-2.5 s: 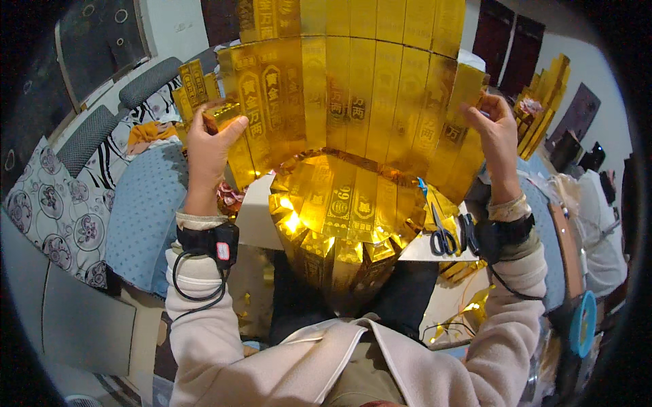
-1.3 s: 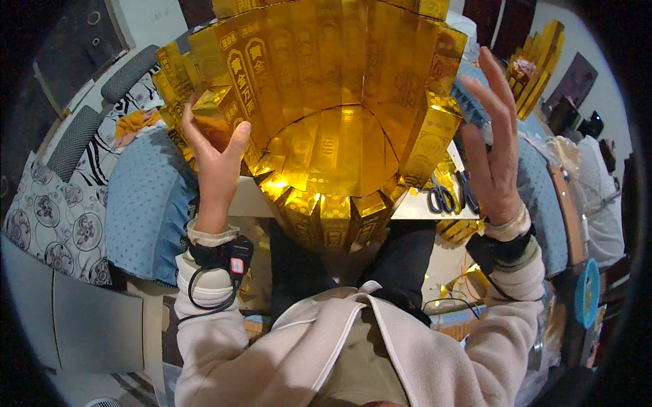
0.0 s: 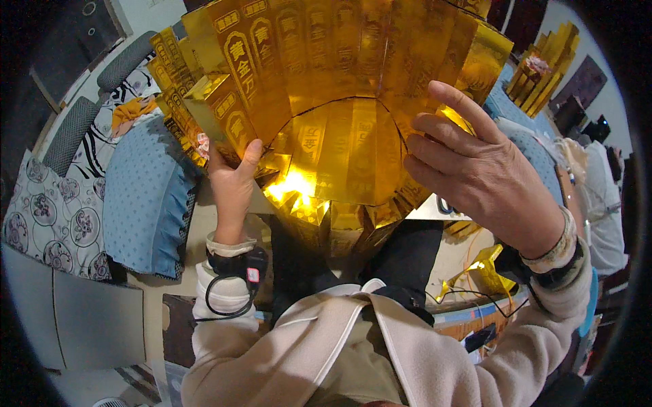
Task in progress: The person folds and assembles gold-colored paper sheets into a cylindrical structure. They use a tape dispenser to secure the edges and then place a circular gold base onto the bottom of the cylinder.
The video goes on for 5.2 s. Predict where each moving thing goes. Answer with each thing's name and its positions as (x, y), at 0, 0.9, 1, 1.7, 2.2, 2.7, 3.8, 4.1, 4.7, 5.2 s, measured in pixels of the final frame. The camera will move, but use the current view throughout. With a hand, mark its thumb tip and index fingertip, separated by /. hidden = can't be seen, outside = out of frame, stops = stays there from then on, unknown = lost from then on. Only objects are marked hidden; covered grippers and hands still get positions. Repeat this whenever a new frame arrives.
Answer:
large gold paper cylindrical structure: (341, 117) (344, 107) (345, 106) (350, 107) (337, 103) (331, 96) (350, 64) (355, 63) (353, 63) (347, 63)
left hand: (257, 141)/(237, 127) (273, 151)/(256, 136) (277, 151)/(255, 138) (259, 167)/(215, 139) (357, 233)/(346, 206) (351, 222)/(339, 198) (396, 185)/(378, 149) (397, 185)/(380, 149) (390, 186)/(374, 148) (386, 187)/(369, 149)
right hand: (444, 177)/(419, 161) (445, 190)/(418, 167) (443, 191)/(417, 168) (448, 209)/(437, 180) (392, 225)/(430, 173) (388, 214)/(421, 164) (387, 200)/(415, 175) stops

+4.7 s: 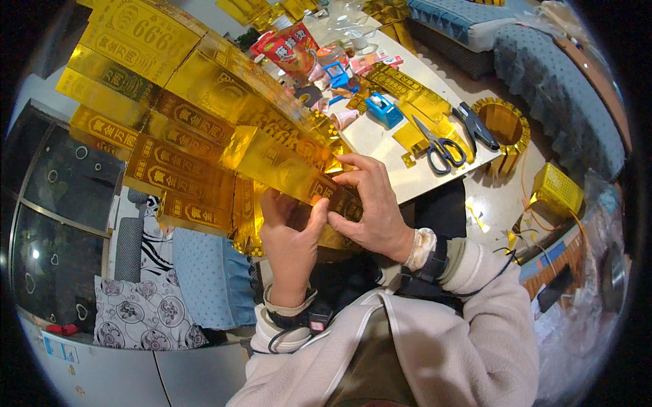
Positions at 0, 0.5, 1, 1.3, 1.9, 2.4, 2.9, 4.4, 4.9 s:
left hand: (323, 202)/(290, 179) (323, 204)/(290, 181) (295, 180)/(216, 143) (302, 181)/(227, 140) (300, 181)/(226, 141) (300, 180)/(228, 141) (303, 181)/(229, 145) stops

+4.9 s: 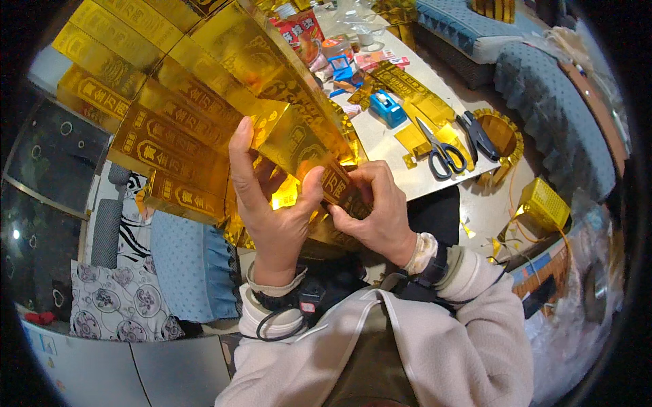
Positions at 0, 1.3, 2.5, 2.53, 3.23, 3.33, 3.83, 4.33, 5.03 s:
large gold paper cylindrical structure: (218, 122) (223, 120) (224, 125) (224, 126) (224, 131) (225, 130) (224, 131) (232, 127) (228, 127)
blue tape dispenser: (388, 109) (388, 109) (385, 146) stops
left hand: (322, 170)/(241, 120) (320, 172)/(245, 123) (328, 169)/(258, 118) (328, 168)/(258, 118) (328, 167)/(258, 115) (328, 167)/(257, 115) stops
right hand: (334, 208)/(354, 174) (410, 128)/(408, 120) (388, 155)/(401, 147) (390, 155)/(400, 148) (403, 153)/(405, 160) (405, 158)/(409, 166) (399, 162)/(405, 171) (396, 167)/(399, 172) (365, 189)/(367, 187)

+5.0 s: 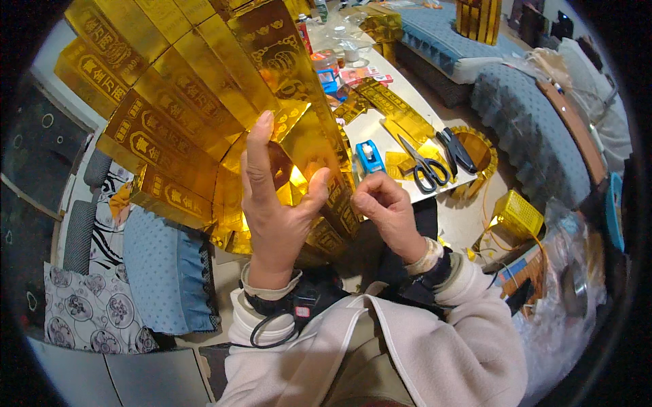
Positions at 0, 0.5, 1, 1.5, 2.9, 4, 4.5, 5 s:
large gold paper cylindrical structure: (232, 124) (233, 123) (236, 121) (229, 125) (232, 128) (236, 127) (222, 132) (221, 138)
left hand: (321, 173)/(262, 117) (325, 172)/(264, 117) (321, 171)/(264, 116) (322, 171)/(265, 114) (326, 171)/(269, 114) (323, 170)/(267, 113) (266, 184)/(201, 139) (232, 198)/(164, 158)
right hand: (356, 196)/(357, 195) (342, 191)/(347, 200) (382, 175)/(385, 170) (380, 160)/(379, 167) (346, 196)/(349, 198) (345, 230)/(362, 209) (317, 242)/(325, 223) (304, 243)/(311, 224)

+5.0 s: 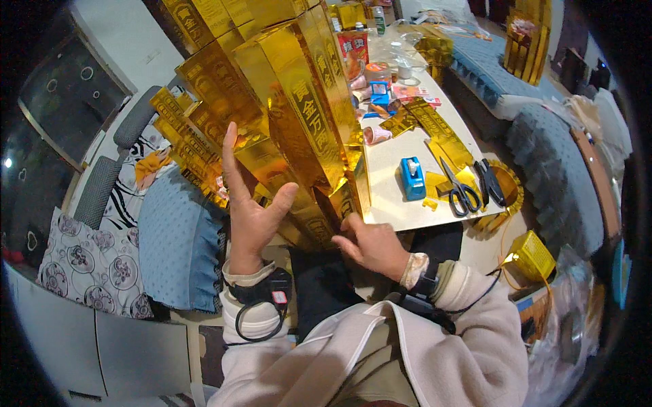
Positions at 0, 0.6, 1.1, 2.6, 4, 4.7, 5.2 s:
left hand: (293, 180)/(230, 126) (289, 86)/(213, 32) (299, 81)/(250, 27) (304, 93)/(259, 39) (304, 91)/(262, 36) stops
right hand: (338, 242)/(349, 225) (324, 200)/(350, 154) (325, 199)/(352, 156) (405, 179)/(409, 169) (413, 197)/(415, 206) (352, 179)/(355, 187) (365, 203)/(370, 213)

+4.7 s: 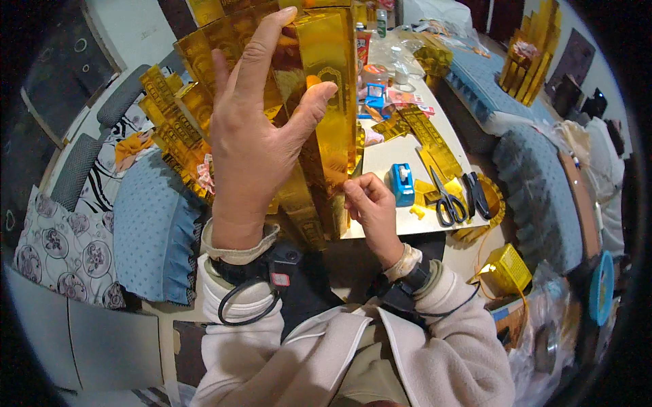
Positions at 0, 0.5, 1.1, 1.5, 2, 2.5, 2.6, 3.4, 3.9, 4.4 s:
large gold paper cylindrical structure: (295, 122) (297, 122) (305, 122) (305, 120) (305, 122) (301, 121) (297, 124) (290, 123) (284, 130) (286, 125)
left hand: (328, 85)/(293, 15) (327, 83)/(292, 14) (327, 83)/(292, 15) (324, 83)/(291, 16) (327, 84)/(292, 15) (325, 83)/(289, 15) (328, 82)/(291, 12) (329, 86)/(295, 14) (295, 111)/(226, 37) (273, 239)/(242, 220)
right hand: (347, 181)/(349, 189) (354, 206)/(358, 216) (408, 186)/(407, 190) (414, 198)/(412, 206) (402, 204)/(404, 216) (389, 206)/(392, 215) (390, 201)/(393, 206) (339, 193)/(345, 203) (353, 220)/(359, 204) (356, 220)/(362, 193)

